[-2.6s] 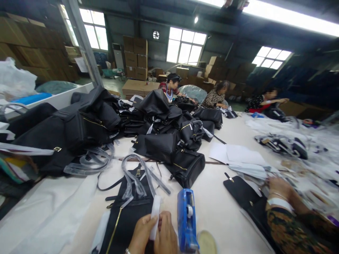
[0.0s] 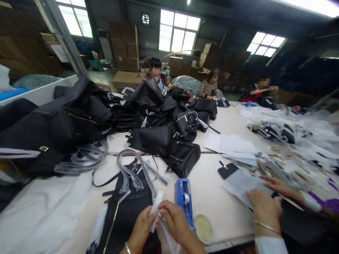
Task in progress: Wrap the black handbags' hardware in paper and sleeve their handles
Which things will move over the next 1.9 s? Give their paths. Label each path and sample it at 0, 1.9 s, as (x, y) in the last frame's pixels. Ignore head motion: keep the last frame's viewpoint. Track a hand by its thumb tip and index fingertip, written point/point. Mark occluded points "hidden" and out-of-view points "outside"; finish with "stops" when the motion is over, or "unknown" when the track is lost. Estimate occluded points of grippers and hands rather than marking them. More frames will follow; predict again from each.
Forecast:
left hand: (158, 212)/(160, 214) (156, 205)/(161, 207)

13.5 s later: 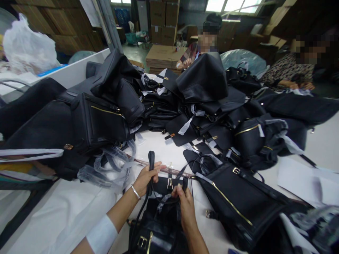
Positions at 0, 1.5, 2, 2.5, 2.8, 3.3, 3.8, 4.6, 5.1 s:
black backpack with gold zipper and buckles: (162, 227) hidden hidden hidden hidden hidden outside outside outside
left hand: (160, 169)/(160, 165) outside unknown

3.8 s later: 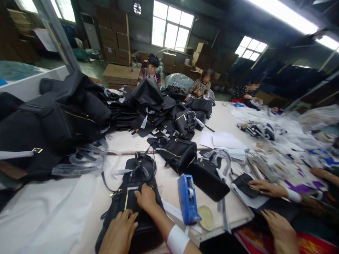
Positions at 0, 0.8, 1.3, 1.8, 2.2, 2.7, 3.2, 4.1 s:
black backpack with gold zipper and buckles: (132, 212) (130, 204) stops
clear plastic sleeve: hidden hidden (34, 245) (11, 249) (56, 227) (86, 227) (83, 251) (107, 211)
left hand: (133, 223)/(137, 215) (27, 239)/(21, 232) (22, 248)/outside (13, 246)/(16, 252) (53, 234)/(51, 240) (80, 223)/(86, 223) (78, 233)/outside (107, 214)/(105, 222)

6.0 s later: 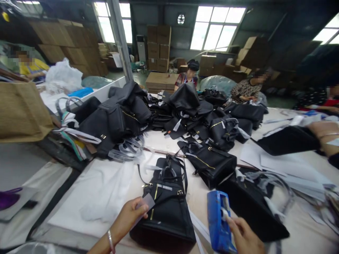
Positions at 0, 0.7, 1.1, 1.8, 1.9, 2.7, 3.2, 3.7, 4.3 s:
clear plastic sleeve: (147, 203) (141, 205) (138, 201) (141, 195) (141, 195) (142, 195) (142, 194) (148, 194) (147, 190)
left hand: (149, 205)/(147, 212) (144, 207)/(141, 207) (140, 198)/(138, 204) (143, 194)/(140, 198) (143, 194)/(140, 199) (143, 195)/(141, 199) (143, 195)/(140, 198) (147, 195)/(147, 200) (147, 189)/(145, 196)
right hand: (229, 222)/(230, 227) (145, 201)/(148, 209) (162, 189)/(157, 187) (165, 188)/(161, 188) (166, 188)/(161, 189) (166, 187)/(161, 188) (166, 190)/(162, 192) (152, 195)/(149, 191) (155, 187)/(153, 186)

